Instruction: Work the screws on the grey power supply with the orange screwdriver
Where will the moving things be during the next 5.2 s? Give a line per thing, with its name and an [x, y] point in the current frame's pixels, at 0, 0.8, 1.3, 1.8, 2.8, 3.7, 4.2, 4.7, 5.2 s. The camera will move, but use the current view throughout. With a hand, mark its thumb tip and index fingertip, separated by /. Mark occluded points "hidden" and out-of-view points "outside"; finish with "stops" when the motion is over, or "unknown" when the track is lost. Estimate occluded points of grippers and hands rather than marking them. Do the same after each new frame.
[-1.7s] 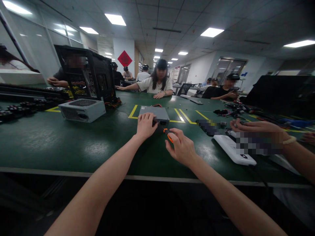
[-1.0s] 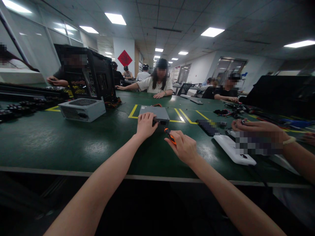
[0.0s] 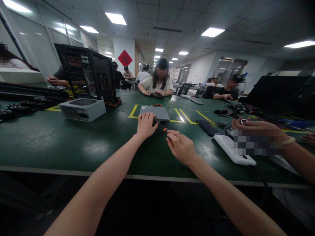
right hand: [169, 141]/[168, 136] [167, 144]/[164, 139] [166, 145]/[162, 141] [169, 143]/[164, 138] [169, 141]/[166, 136] stops

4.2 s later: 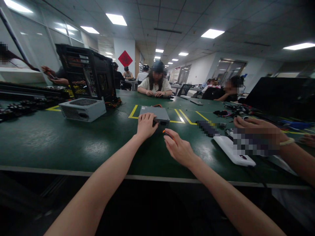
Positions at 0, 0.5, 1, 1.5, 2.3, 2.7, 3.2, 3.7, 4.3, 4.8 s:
orange and black screwdriver: [166, 133] [167, 133] [166, 133] [169, 132] [177, 133] stops
left hand: [157, 123]/[156, 117] [157, 124]/[156, 117] [157, 124]/[156, 117] [157, 123]/[156, 117] [157, 132]/[162, 133] [158, 135]/[160, 136] [158, 136]/[159, 136] stops
right hand: [169, 142]/[165, 136] [169, 141]/[167, 134] [169, 142]/[166, 135] [171, 140]/[170, 136] [180, 132]/[182, 128] [180, 132]/[182, 128] [178, 133]/[181, 129] [176, 133]/[178, 130] [176, 134]/[178, 131] [178, 133]/[183, 129]

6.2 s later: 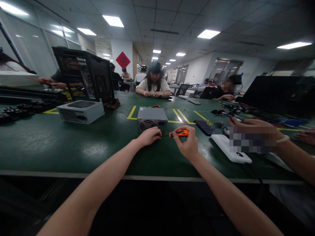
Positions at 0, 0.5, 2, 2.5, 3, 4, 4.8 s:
left hand: [159, 138]/[161, 137] [160, 136]/[161, 131] [159, 135]/[160, 135] [155, 123]/[158, 118] [154, 126]/[158, 119] stops
right hand: [174, 134]/[180, 129] [177, 133]/[182, 128] [174, 136]/[175, 131] [172, 141]/[170, 132] [170, 142]/[168, 134] [171, 142]/[169, 135] [172, 137]/[171, 131]

